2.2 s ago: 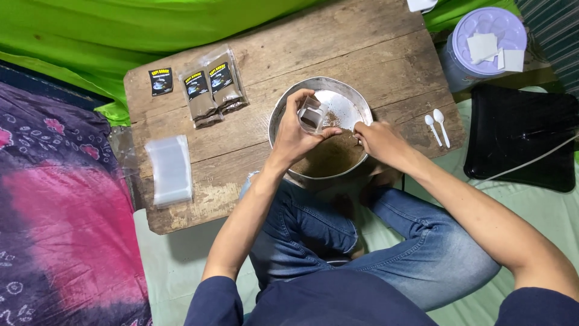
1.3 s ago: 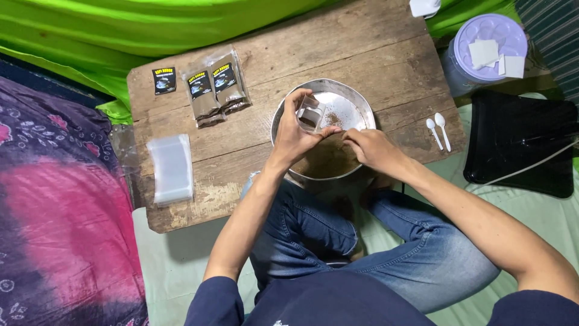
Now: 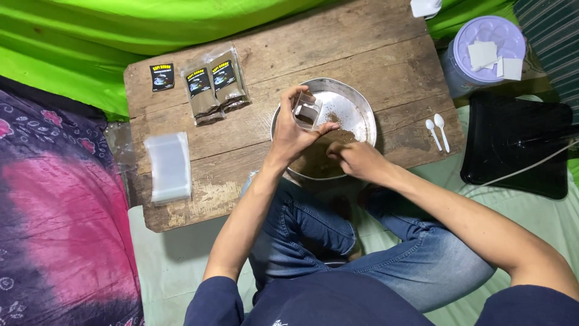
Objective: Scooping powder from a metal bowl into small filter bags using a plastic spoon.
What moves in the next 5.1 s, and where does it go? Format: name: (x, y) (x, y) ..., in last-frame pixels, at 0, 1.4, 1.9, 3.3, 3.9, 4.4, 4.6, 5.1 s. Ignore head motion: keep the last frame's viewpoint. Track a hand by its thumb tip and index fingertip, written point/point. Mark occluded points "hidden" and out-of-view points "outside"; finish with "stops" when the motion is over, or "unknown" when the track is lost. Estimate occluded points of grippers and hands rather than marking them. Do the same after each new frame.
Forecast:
small clear plastic bag with brown powder: (307, 111) (308, 113) (313, 116) (309, 112) (306, 111) (319, 118) (317, 116) (313, 113)
long shiny spoon: hidden hidden (347, 138) hidden (376, 92) (333, 106) (340, 99) hidden
left hand: (338, 128)/(305, 86) (337, 130)/(305, 89) (342, 138)/(314, 91) (337, 131)/(307, 87) (336, 129)/(303, 86) (345, 136)/(316, 91) stops
right hand: (335, 157)/(336, 157) (340, 134)/(342, 134) (350, 135)/(349, 131) (346, 135)/(342, 134) (391, 85)/(388, 77) (343, 104)/(339, 99) (361, 96)/(359, 93) (348, 143)/(342, 139)

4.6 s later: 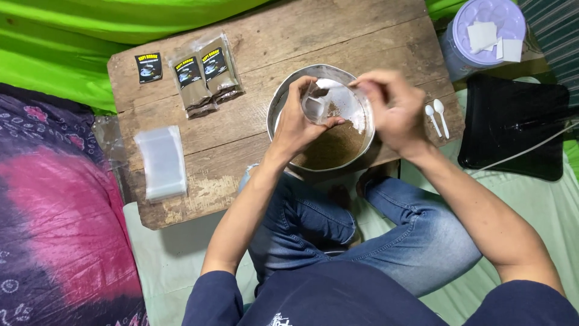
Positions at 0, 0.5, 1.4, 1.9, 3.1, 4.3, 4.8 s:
small clear plastic bag with brown powder: (316, 104) (312, 101) (309, 101) (309, 102) (308, 103) (304, 102) (304, 99)
left hand: (343, 124)/(314, 77) (341, 120)/(310, 77) (338, 118)/(309, 76) (338, 118)/(308, 77) (339, 120)/(307, 79) (335, 112)/(305, 83) (336, 117)/(305, 75)
right hand: (362, 82)/(360, 80) (348, 131)/(341, 127) (341, 146)/(341, 147) (344, 139)/(344, 136) (350, 130)/(339, 128) (349, 137)/(342, 133) (352, 122)/(351, 121)

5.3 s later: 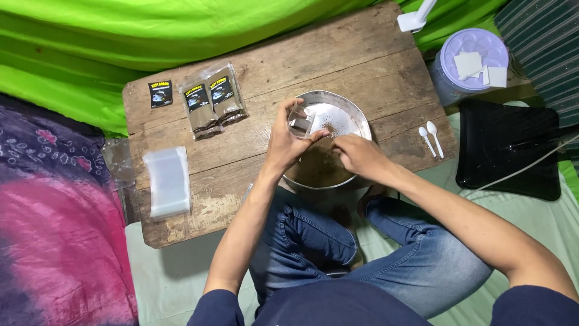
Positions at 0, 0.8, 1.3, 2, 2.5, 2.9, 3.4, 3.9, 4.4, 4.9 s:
small clear plastic bag with brown powder: (300, 121) (300, 123) (301, 122) (317, 124) (321, 124) (312, 120) stops
long shiny spoon: hidden hidden hidden (377, 93) (331, 129) (357, 140) hidden hidden hidden hidden
left hand: (329, 133)/(301, 99) (328, 134)/(302, 103) (328, 135)/(303, 102) (340, 142)/(314, 102) (336, 140)/(318, 103) (335, 135)/(310, 98) stops
right hand: (344, 151)/(333, 148) (342, 156)/(340, 153) (340, 162)/(339, 157) (390, 88)/(392, 79) (333, 127)/(327, 124) (364, 127)/(362, 127) (346, 146)/(341, 146) (339, 155)/(338, 157) (339, 160)/(341, 163) (345, 153)/(342, 153)

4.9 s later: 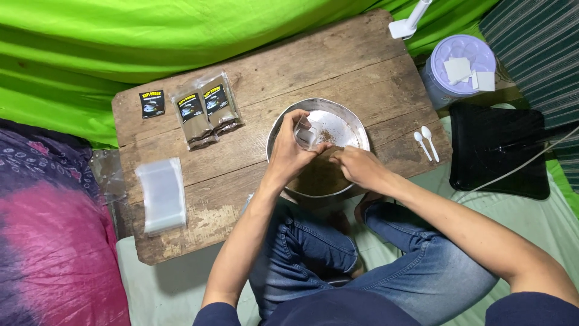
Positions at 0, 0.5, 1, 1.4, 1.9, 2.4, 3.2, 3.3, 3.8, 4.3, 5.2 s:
small clear plastic bag with brown powder: (306, 133) (306, 132) (305, 133) (305, 133) (305, 133) (305, 134) (298, 126) (298, 128) (292, 125) (294, 125) (311, 132)
left hand: (331, 147)/(307, 113) (329, 146)/(306, 113) (328, 146)/(305, 112) (328, 147)/(305, 113) (327, 147)/(306, 113) (328, 149)/(307, 112) (325, 140)/(298, 107) (326, 139)/(298, 107) (321, 135)/(291, 106) (321, 134)/(293, 106) (334, 150)/(309, 112)
right hand: (341, 163)/(338, 162) (337, 161)/(340, 164) (337, 165)/(337, 169) (338, 152)/(335, 153) (337, 158)/(334, 156) (338, 159)/(336, 159) (334, 170)/(329, 167) (333, 162)/(327, 160) (340, 166)/(337, 166) (343, 165)/(341, 165) (376, 90)/(373, 88)

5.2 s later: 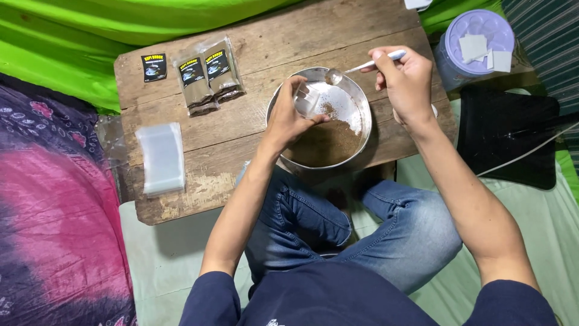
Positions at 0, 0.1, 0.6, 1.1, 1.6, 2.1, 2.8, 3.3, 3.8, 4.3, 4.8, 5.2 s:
long shiny spoon: (362, 67) (351, 68) (351, 78) hidden hidden hidden hidden hidden hidden hidden hidden (353, 111)
left hand: (329, 121)/(305, 79) (332, 123)/(307, 80) (327, 121)/(307, 83) (323, 116)/(306, 86) stops
right hand: (376, 56)/(373, 54) (368, 57)/(363, 53) (363, 66)/(360, 64) (336, 142)/(336, 145) (330, 150)/(325, 150) (330, 151)/(325, 152) (331, 144)/(327, 144) (332, 148)/(333, 150) (339, 138)/(334, 138) (337, 128)/(335, 125) (339, 140)/(334, 139) (358, 99)/(360, 99)

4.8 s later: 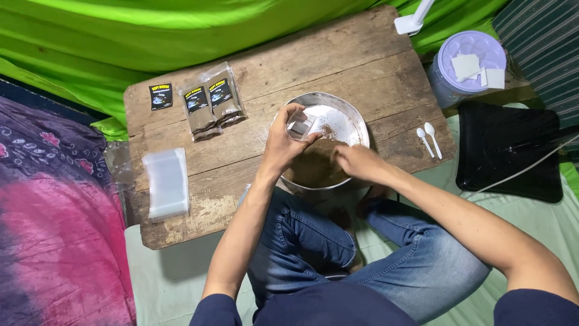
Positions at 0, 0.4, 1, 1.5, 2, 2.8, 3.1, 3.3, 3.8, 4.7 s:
small clear plastic bag with brown powder: (300, 125) (299, 125) (316, 132) (305, 129) stops
long shiny spoon: hidden (353, 133) (324, 130) (336, 154) hidden hidden hidden hidden hidden (334, 150)
left hand: (321, 137)/(303, 108) (322, 136)/(302, 107) (335, 148)/(317, 111) (327, 140)/(305, 110) stops
right hand: (341, 160)/(336, 160) (357, 122)/(359, 122) (330, 129)/(327, 125) (349, 149)/(346, 148) (341, 166)/(336, 163) (334, 170)/(333, 175) (335, 169)/(336, 172) (337, 178)/(341, 176) (337, 168)/(336, 167) (342, 149)/(338, 146)

